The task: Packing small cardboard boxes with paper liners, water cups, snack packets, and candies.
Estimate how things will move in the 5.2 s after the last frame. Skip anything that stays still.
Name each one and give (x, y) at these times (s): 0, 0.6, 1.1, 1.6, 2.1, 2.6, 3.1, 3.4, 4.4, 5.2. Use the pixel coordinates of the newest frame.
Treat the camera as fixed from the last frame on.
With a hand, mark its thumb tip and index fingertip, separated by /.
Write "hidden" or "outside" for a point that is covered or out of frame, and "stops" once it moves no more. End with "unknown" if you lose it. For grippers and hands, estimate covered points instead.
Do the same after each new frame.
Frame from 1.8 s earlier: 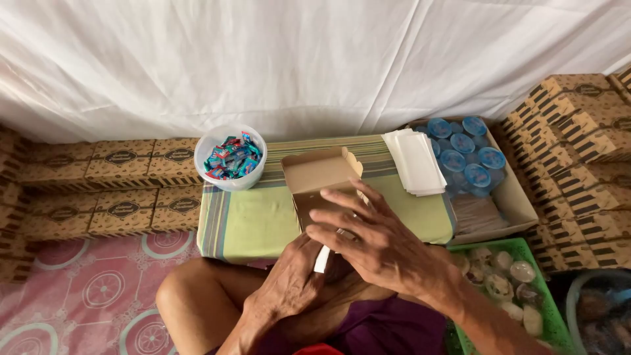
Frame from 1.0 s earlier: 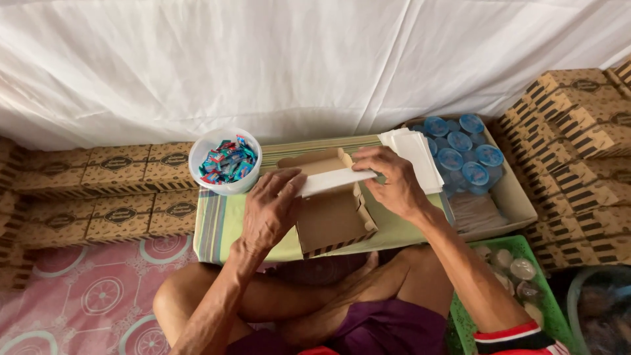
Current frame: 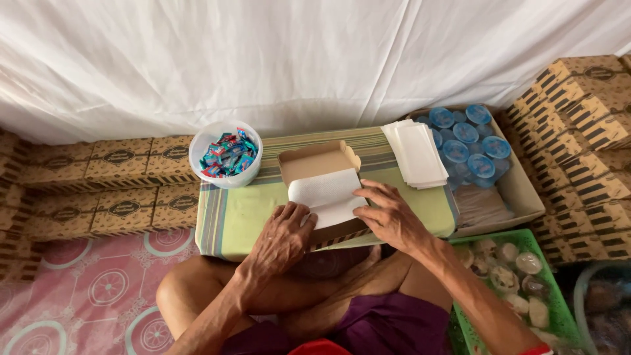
white paper liner: (328, 197) (326, 204) (329, 210) (329, 214) (329, 213) (325, 210) (325, 209) (325, 208) (326, 209) (333, 208)
left hand: (310, 224)/(312, 221) (309, 234)/(306, 235) (320, 234)/(312, 222) (353, 270)/(330, 250) (349, 278)/(327, 251) (309, 237)/(311, 238) (323, 244)/(318, 232) (328, 240)/(327, 233) (327, 241)/(323, 235) (295, 209)/(296, 192)
right hand: (360, 213)/(355, 215) (363, 215)/(360, 219) (354, 218)/(361, 224) (367, 245)/(348, 229) (362, 234)/(349, 225) (352, 236)/(343, 226) (346, 248)/(340, 223) (344, 242)/(338, 225) (342, 242)/(344, 227) (472, 272)/(486, 257)

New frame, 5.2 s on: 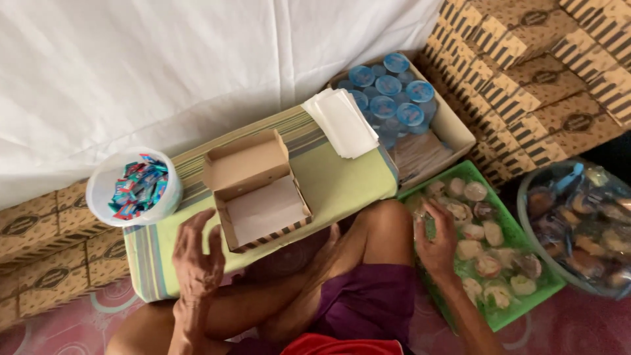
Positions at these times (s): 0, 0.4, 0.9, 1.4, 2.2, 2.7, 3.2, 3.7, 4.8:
water cup with blue lid: (386, 136) (386, 136) (386, 136) (386, 136) (389, 141) (435, 134) (390, 176) (291, 231) (277, 213)
left hand: (219, 227)/(212, 211) (213, 226)/(212, 221) (212, 228)/(212, 223) (210, 231)/(208, 225) (208, 231)/(207, 223) (205, 235)/(204, 228) (173, 240)/(179, 231) (251, 263)/(248, 239) (263, 211)/(264, 212)
right hand: (419, 222)/(426, 204) (423, 247)/(423, 233) (424, 177)/(429, 162) (391, 137)/(391, 121) (384, 150)/(392, 131) (453, 132)/(460, 125) (413, 163)/(401, 148) (309, 192)/(286, 192) (289, 202)/(283, 191)

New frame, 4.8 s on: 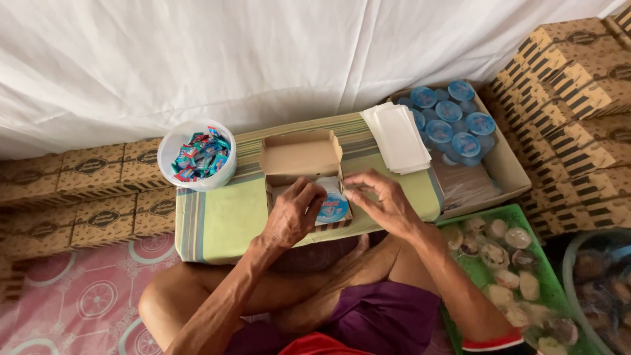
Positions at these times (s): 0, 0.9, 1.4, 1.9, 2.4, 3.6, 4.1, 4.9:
thin wrapped straw: hidden hidden hidden hidden hidden (466, 171) (371, 177) (340, 177)
left hand: (322, 196)/(324, 196) (326, 208)/(323, 207) (248, 188)/(251, 191) (250, 192)/(253, 197) (327, 213)/(317, 208) (316, 211)/(309, 210) (311, 209)/(305, 212) (321, 216)/(308, 223)
right hand: (348, 193)/(343, 182) (400, 189)/(397, 184) (458, 178)/(464, 178) (454, 181)/(460, 181) (462, 173)/(470, 170) (481, 149)/(484, 147) (371, 143)/(372, 140) (337, 171)/(340, 170)

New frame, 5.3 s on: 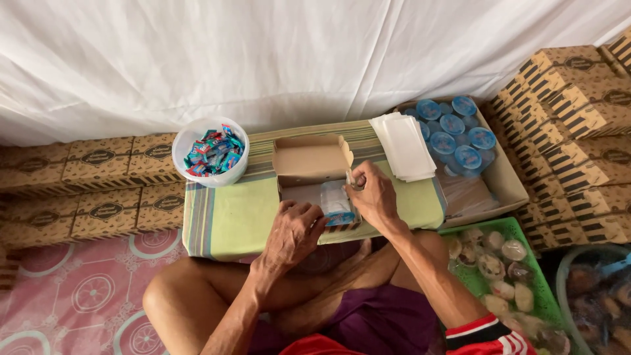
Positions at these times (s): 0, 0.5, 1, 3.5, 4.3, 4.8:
vanilla bun packet with blue label: hidden hidden hidden outside outside (443, 210)
left hand: (329, 218)/(316, 226) (328, 218)/(317, 225) (323, 210)/(317, 212) (307, 264)/(310, 260) (356, 236)/(383, 243) (257, 204)/(259, 203)
right hand: (347, 189)/(354, 180) (350, 190)/(357, 176) (349, 187)/(357, 177) outside outside (437, 222)/(456, 208)

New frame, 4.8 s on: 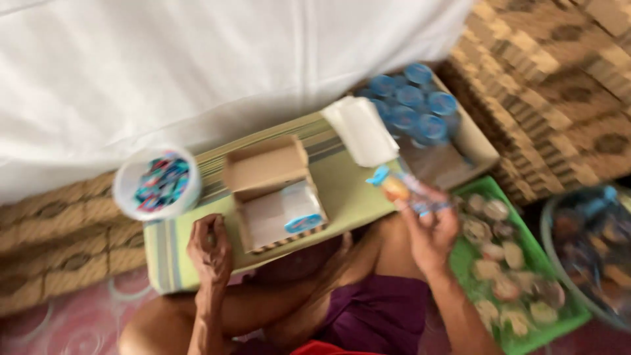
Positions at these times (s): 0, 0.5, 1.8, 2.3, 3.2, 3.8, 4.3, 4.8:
vanilla bun packet with blue label: (404, 192) (302, 246) (261, 195) (268, 197) (264, 194) (266, 199) stops
left hand: (220, 221)/(222, 219) (271, 255)/(284, 243) (248, 206)/(235, 201) (255, 211)/(244, 210) (262, 220)/(255, 204) (260, 220)/(255, 203) (232, 219)/(228, 197) (234, 218)/(236, 202)
right hand: (401, 206)/(417, 188) (297, 255)/(293, 263) (274, 194)/(282, 196) (280, 197)/(289, 199) (265, 211)/(267, 201) (267, 210)/(266, 195) (317, 220)/(315, 193) (301, 221)/(297, 211)

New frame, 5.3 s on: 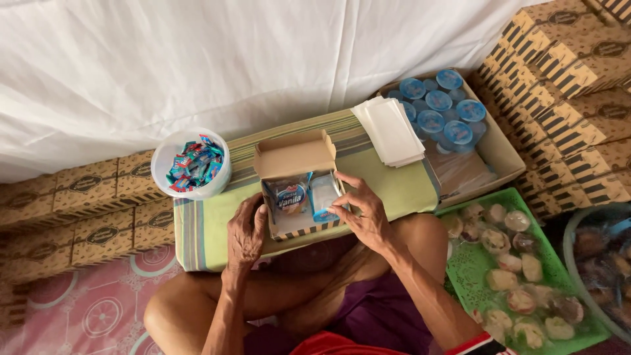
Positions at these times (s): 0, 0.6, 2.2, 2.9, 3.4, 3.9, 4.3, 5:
white cake in clear wrap: hidden hidden hidden (439, 243) (440, 245) (450, 250) (473, 255) (415, 202)
right hand: (330, 209)/(333, 208) (334, 209)/(335, 208) (460, 221)/(471, 211) (447, 241)/(457, 244) (445, 240)/(451, 248) (455, 246)/(458, 251) (488, 256)/(482, 250) (407, 220)/(441, 183)

